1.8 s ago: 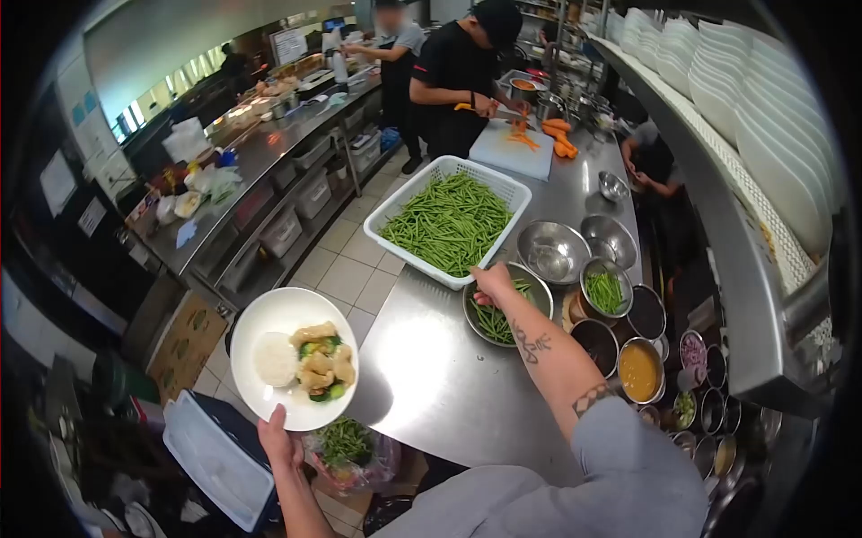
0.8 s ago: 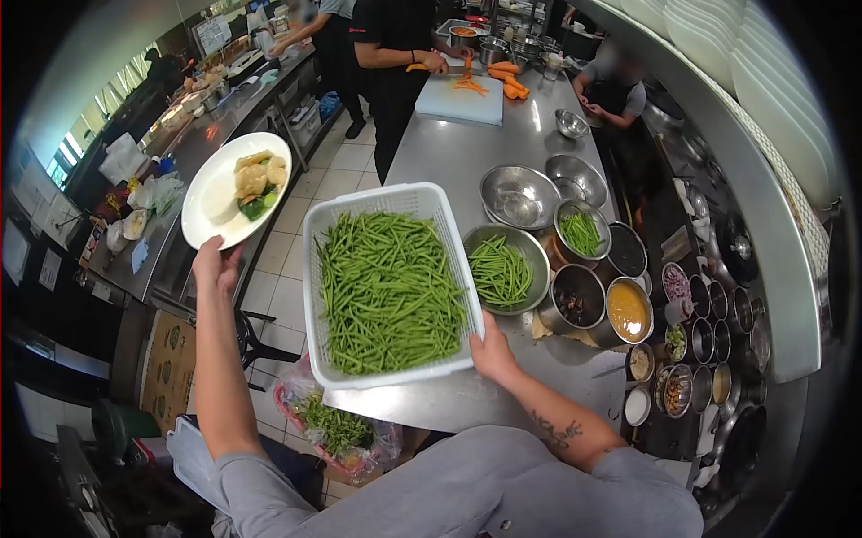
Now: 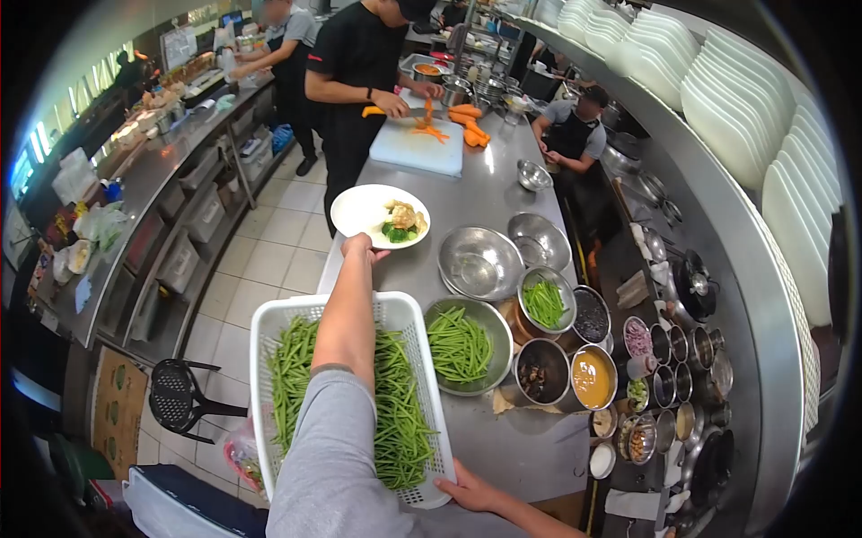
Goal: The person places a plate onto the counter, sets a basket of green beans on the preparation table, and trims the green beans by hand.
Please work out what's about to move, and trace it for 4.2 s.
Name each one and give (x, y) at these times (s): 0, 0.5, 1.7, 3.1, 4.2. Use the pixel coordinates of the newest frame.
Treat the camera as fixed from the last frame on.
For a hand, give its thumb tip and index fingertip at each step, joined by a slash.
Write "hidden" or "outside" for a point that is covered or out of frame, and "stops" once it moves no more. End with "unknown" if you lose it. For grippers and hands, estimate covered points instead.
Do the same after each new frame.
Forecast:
white plate of rice and stir-fry: (380, 217) (386, 227) (184, 140) stops
white plastic basket of green beans: (353, 399) (355, 402) (487, 474) (484, 461) (484, 461)
left hand: (366, 237)/(366, 232) (355, 233)/(342, 235) outside (501, 515)/(495, 499) (551, 515)/(547, 513)
right hand: (437, 482)/(435, 462) (443, 481)/(441, 453) (567, 514)/(567, 500) (557, 495)/(559, 490) (556, 516)/(556, 513)

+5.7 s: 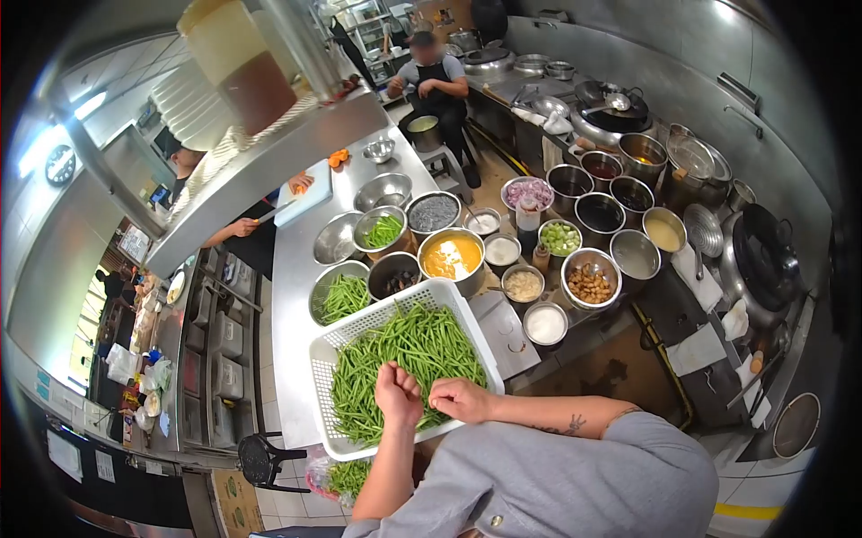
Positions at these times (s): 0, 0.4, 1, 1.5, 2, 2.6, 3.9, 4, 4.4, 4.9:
small handful of green beans: hidden hidden (423, 365) (412, 398) (416, 392) (421, 385) (421, 400) (419, 399) (430, 391) (420, 401)
left hand: (384, 363)/(393, 367) (422, 394)/(418, 389) (412, 357)/(425, 362) (393, 383)/(401, 381) (419, 372)/(423, 381) (423, 387)/(421, 391) (398, 386)/(412, 387) (395, 387)/(409, 386) (433, 397)/(429, 382) (414, 415)/(424, 399)
right hand: (436, 405)/(435, 406) (457, 377)/(454, 371) (437, 388)/(436, 378) (428, 401)/(430, 400) (435, 366)/(430, 358) (430, 391)/(433, 396) (437, 409)/(437, 407) (439, 406)/(434, 404) (433, 388)/(435, 384) (426, 396)/(425, 399)

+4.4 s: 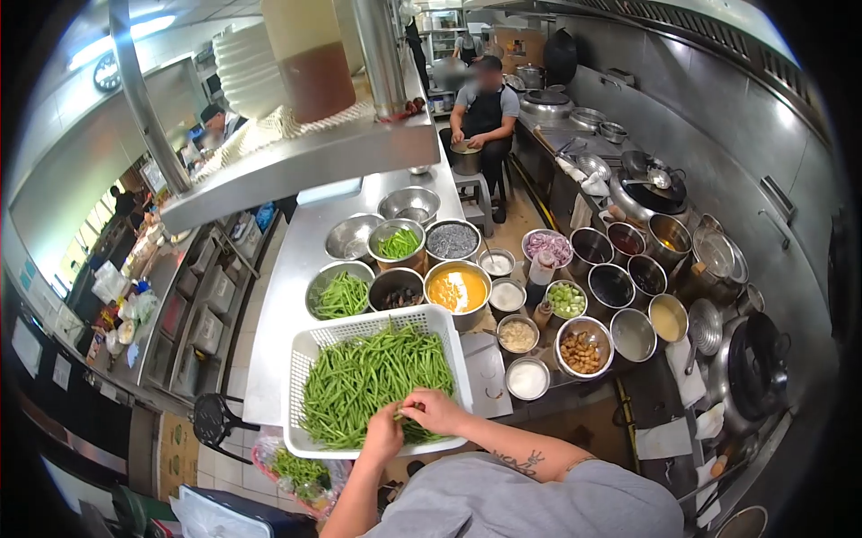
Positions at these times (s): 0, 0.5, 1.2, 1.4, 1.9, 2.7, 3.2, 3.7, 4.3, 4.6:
small handful of green beans: (400, 413) (388, 420) (385, 413) (385, 411) (383, 405) (399, 412) (405, 404) (407, 402) (398, 409) (374, 404)
left hand: (401, 419)/(401, 404) (378, 431)/(392, 419) (351, 399)/(357, 419) (350, 399)/(363, 416) (375, 388)/(382, 393) (384, 392)/(395, 394) (414, 403)/(415, 400) (416, 406)/(412, 403) (399, 406)/(399, 404) (381, 394)/(384, 400)
right hand: (403, 411)/(407, 408) (395, 416)/(393, 419) (411, 403)/(416, 397) (406, 388)/(409, 382) (414, 406)/(415, 402) (407, 411)/(410, 413) (416, 403)/(411, 395) (419, 404)/(417, 400) (412, 365)/(415, 356) (417, 399)/(417, 383)

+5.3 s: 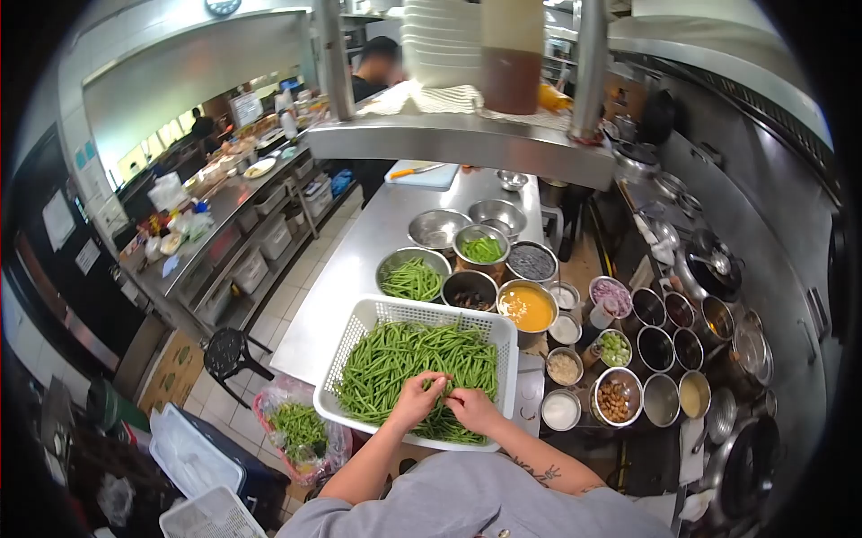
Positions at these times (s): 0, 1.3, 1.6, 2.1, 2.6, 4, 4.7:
small handful of green beans: (443, 391) (453, 397) (444, 396) (440, 410) (448, 413) (457, 392) (460, 391)
left hand: (444, 381)/(450, 378) (452, 392)/(459, 390) (448, 398)/(446, 395) (446, 411)/(439, 409) (462, 412)/(454, 412) (466, 383)/(472, 388) (466, 390)/(463, 396)
right hand: (447, 401)/(452, 403) (460, 393)/(462, 393) (455, 397)/(451, 388) (453, 415)/(454, 412) (474, 385)/(474, 363) (474, 388)/(478, 390) (469, 392)/(468, 391)

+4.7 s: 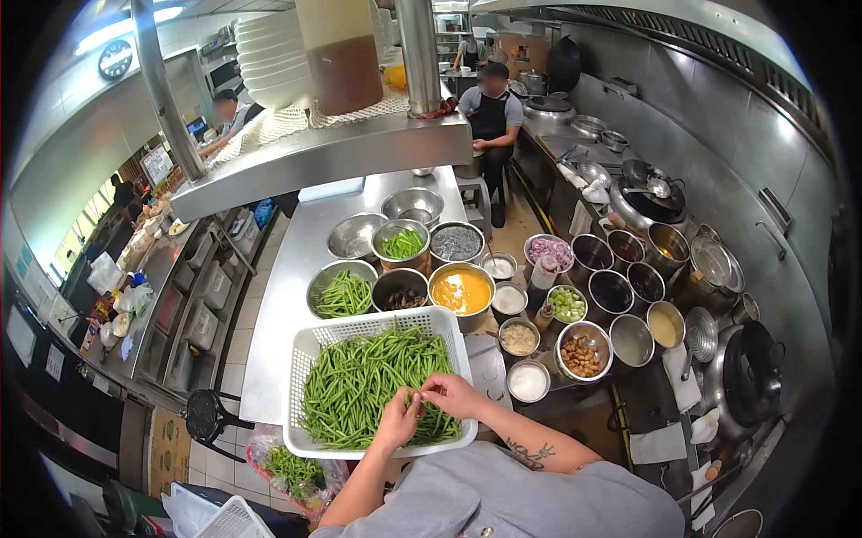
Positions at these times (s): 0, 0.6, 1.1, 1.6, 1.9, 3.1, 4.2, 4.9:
small handful of green beans: (414, 395) (397, 395) (389, 401) (408, 406) (412, 393) (380, 406) (375, 406) (388, 404)
left hand: (418, 394)/(418, 399) (408, 399)/(393, 394) (403, 399)/(400, 402) (415, 406)/(408, 412) (418, 390)/(416, 394) (363, 388)/(371, 393) (369, 390)/(381, 393) (391, 404)/(396, 404)
right hand: (423, 395)/(422, 393) (426, 394)/(422, 384) (426, 392)/(422, 382) (423, 403)/(420, 401) (433, 373)/(431, 371) (392, 407)/(405, 402) (409, 415)/(412, 412) (402, 397)/(403, 396)

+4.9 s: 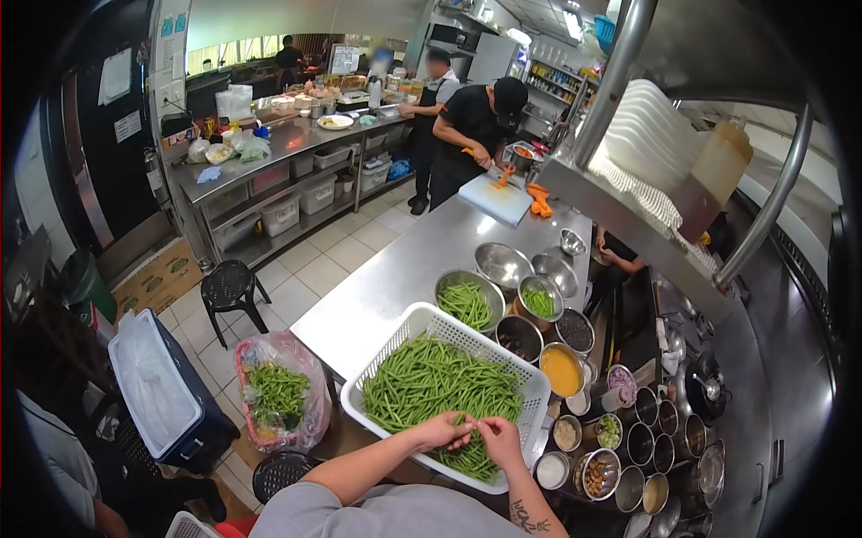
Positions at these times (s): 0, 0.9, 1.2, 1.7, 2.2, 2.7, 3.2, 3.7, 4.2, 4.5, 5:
small handful of green beans: (465, 422) (445, 395) (448, 398) (448, 396) (443, 393) (448, 392) (457, 408) (459, 413) (459, 421) (458, 422) (457, 434)
left hand: (473, 426)/(474, 428) (460, 396)/(450, 399) (460, 402)/(449, 402) (459, 399)/(452, 401) (451, 386)/(451, 397) (455, 387)/(462, 391) (465, 407)/(468, 413) (466, 417)/(464, 418) (462, 427)/(464, 424) (462, 430)/(461, 427) (458, 442)/(461, 441)
right hand: (479, 425)/(478, 423) (474, 426)/(476, 429) (472, 428)/(479, 423) (462, 420)/(467, 414) (453, 418)/(458, 413) (451, 427)/(450, 427) (480, 425)/(476, 427) (480, 417)/(480, 419) (472, 426)/(473, 426) (472, 428)/(472, 428) (467, 439)/(465, 442)

